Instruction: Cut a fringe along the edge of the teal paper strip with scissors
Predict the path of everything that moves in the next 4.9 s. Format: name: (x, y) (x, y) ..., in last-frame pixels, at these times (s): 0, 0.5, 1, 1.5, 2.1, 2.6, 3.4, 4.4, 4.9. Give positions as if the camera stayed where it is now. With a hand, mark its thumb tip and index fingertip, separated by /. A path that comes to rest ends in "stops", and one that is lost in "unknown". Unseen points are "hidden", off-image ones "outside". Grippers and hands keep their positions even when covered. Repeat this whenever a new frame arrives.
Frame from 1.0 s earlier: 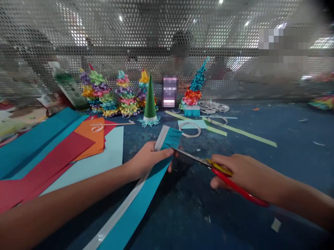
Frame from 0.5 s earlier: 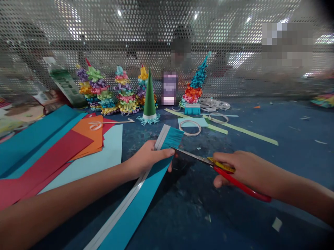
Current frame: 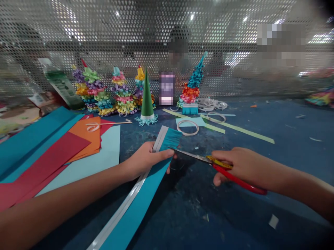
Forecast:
left hand: (181, 152)/(174, 159) (174, 150)/(170, 157) (175, 151)/(171, 159) (175, 152)/(174, 160) (176, 151)/(174, 160) (175, 148)/(172, 156) (175, 149)/(173, 158) (178, 151)/(175, 160) (176, 147)/(174, 156)
right hand: (210, 172)/(219, 173) (209, 173)/(223, 170) (205, 180)/(222, 173) (205, 178)/(220, 174) (202, 181)/(218, 172) (205, 183)/(218, 174) (206, 180)/(220, 175) (206, 174)/(218, 172) (204, 184)/(221, 177)

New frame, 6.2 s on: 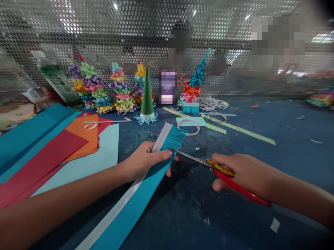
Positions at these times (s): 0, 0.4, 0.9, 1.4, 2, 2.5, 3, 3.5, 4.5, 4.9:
teal paper strip with white taped edge: (145, 186) (145, 187) (148, 183) (148, 180) (149, 181) (147, 185) (147, 184) (148, 180) stops
right hand: (203, 184)/(220, 176) (206, 179)/(219, 176) (210, 187)/(222, 180) (206, 190)/(221, 179) (209, 187)/(222, 180) (210, 187)/(220, 179) (210, 179)/(218, 176) (205, 186)/(219, 179) (208, 189)/(222, 179) (207, 184)/(220, 182)

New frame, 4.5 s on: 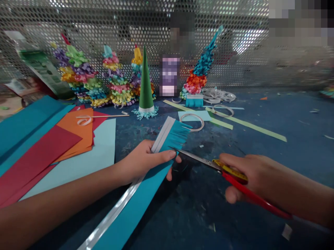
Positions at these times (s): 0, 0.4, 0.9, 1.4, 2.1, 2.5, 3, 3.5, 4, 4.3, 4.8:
teal paper strip with white taped edge: (144, 183) (144, 184) (143, 187) (145, 188) (148, 183) (150, 176) (149, 175) (150, 177) (148, 180) stops
left hand: (181, 151)/(179, 162) (181, 153)/(180, 163) (182, 155)/(180, 166) (182, 153)/(179, 163) (181, 149)/(178, 159) (178, 146)/(173, 156) (180, 147)/(177, 157) (182, 153)/(177, 163) stops
right hand: (212, 191)/(227, 180) (211, 186)/(225, 184) (209, 186)/(222, 181) (211, 194)/(228, 184) (214, 193)/(234, 189) (212, 191)/(234, 186) (213, 189)/(232, 188) (217, 192)/(230, 183) (213, 187)/(227, 179) stops

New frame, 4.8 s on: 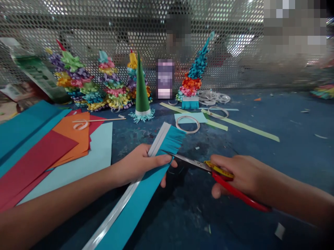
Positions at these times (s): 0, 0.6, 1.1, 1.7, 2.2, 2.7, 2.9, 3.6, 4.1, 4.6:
teal paper strip with white taped edge: (144, 186) (142, 193) (142, 190) (142, 187) (141, 188) (140, 189) (141, 189) (139, 193) (143, 190) (142, 186)
red and yellow handled scissors: (217, 174) (213, 170) (216, 174) (216, 176) (217, 174) (215, 174) (215, 174) (217, 178) (222, 182) (219, 181)
left hand: (178, 157)/(175, 166) (177, 158)/(172, 165) (173, 150)/(171, 162) (173, 151)/(170, 163) (176, 155)/(172, 164) (175, 157)/(172, 165) (175, 156)/(172, 165) (178, 160)/(172, 169) (180, 157)/(173, 165) (175, 153)/(171, 165)
right hand: (206, 188)/(220, 181) (199, 180)/(215, 174) (200, 190)/(219, 181) (201, 191)/(219, 184) (204, 187)/(222, 182) (203, 186)/(219, 181) (204, 186)/(219, 182) (213, 196)/(222, 186) (206, 202)/(227, 191) (212, 199)/(226, 190)

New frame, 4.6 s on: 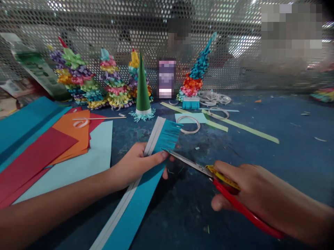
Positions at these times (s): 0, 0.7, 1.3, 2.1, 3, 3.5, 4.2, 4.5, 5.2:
left hand: (175, 152)/(171, 164) (174, 159)/(171, 163) (176, 160)/(173, 167) (177, 157)/(177, 168) (176, 158)/(176, 167) (175, 157)/(175, 166) (175, 155)/(166, 178) (178, 154)/(171, 167) (177, 154)/(170, 169)
right hand: (211, 198)/(225, 190) (216, 194)/(224, 192) (212, 192)/(225, 186) (208, 189)/(223, 181) (215, 192)/(223, 188) (214, 193)/(223, 188) (214, 192)/(225, 185) (214, 193)/(225, 186) (212, 191)/(224, 187)

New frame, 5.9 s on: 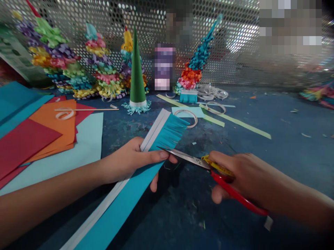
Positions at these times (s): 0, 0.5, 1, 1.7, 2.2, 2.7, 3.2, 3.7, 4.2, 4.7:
red and yellow handled scissors: (216, 172) (212, 172) (216, 175) (215, 176) (215, 174) (215, 174) (217, 174) (216, 173) (214, 173) (222, 167)
left hand: (174, 155)/(176, 165) (173, 153)/(176, 163) (176, 153)/(173, 155) (170, 145)/(161, 154) (167, 145)/(159, 162) (167, 148)/(172, 152) (165, 149)/(170, 161) (165, 149)/(170, 162) (170, 148)/(171, 161) (169, 148)/(167, 161)
right hand: (210, 184)/(218, 180) (211, 177)/(215, 183) (210, 192)/(219, 186) (208, 195)/(220, 185) (207, 192)/(219, 182) (207, 181)/(217, 186) (207, 188)/(222, 185) (210, 185)/(220, 183) (211, 179)/(215, 184) (212, 180)/(226, 174)

